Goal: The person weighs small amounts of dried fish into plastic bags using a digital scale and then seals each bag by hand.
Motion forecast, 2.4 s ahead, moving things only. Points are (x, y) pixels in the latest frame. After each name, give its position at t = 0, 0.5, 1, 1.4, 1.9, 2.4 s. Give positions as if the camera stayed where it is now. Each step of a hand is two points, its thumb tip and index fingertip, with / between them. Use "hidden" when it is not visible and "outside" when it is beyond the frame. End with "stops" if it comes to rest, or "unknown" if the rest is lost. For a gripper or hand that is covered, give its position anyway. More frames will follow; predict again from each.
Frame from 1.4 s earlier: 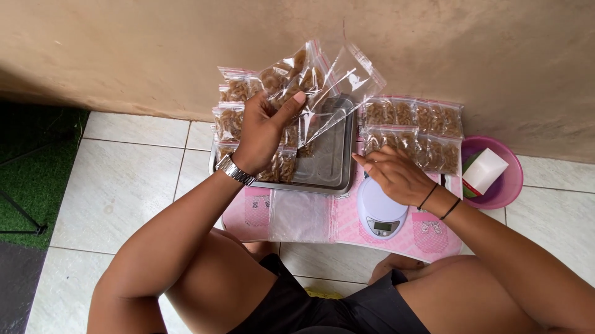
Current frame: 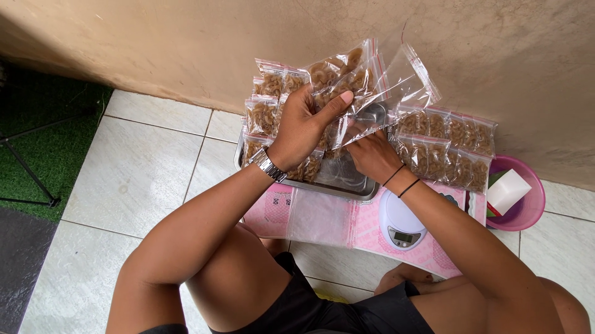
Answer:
bunch of dried fish packets with clear plastic sleeve: (351, 82) (358, 88) (368, 102) (374, 114) (382, 129) (390, 134)
small bag of dried fish: hidden (359, 164) (422, 186) (451, 196) (471, 198) (455, 202)
left hand: (341, 98)/(336, 108) (348, 103)/(341, 110) (358, 115)/(350, 125) (365, 130)/(363, 132) (372, 145)/(367, 151) (388, 152)/(378, 157)
right hand: (351, 147)/(346, 143) (358, 168)/(353, 164) (397, 189)/(390, 185) (414, 207)/(404, 188) (420, 204)/(407, 181) (418, 200)/(407, 186)

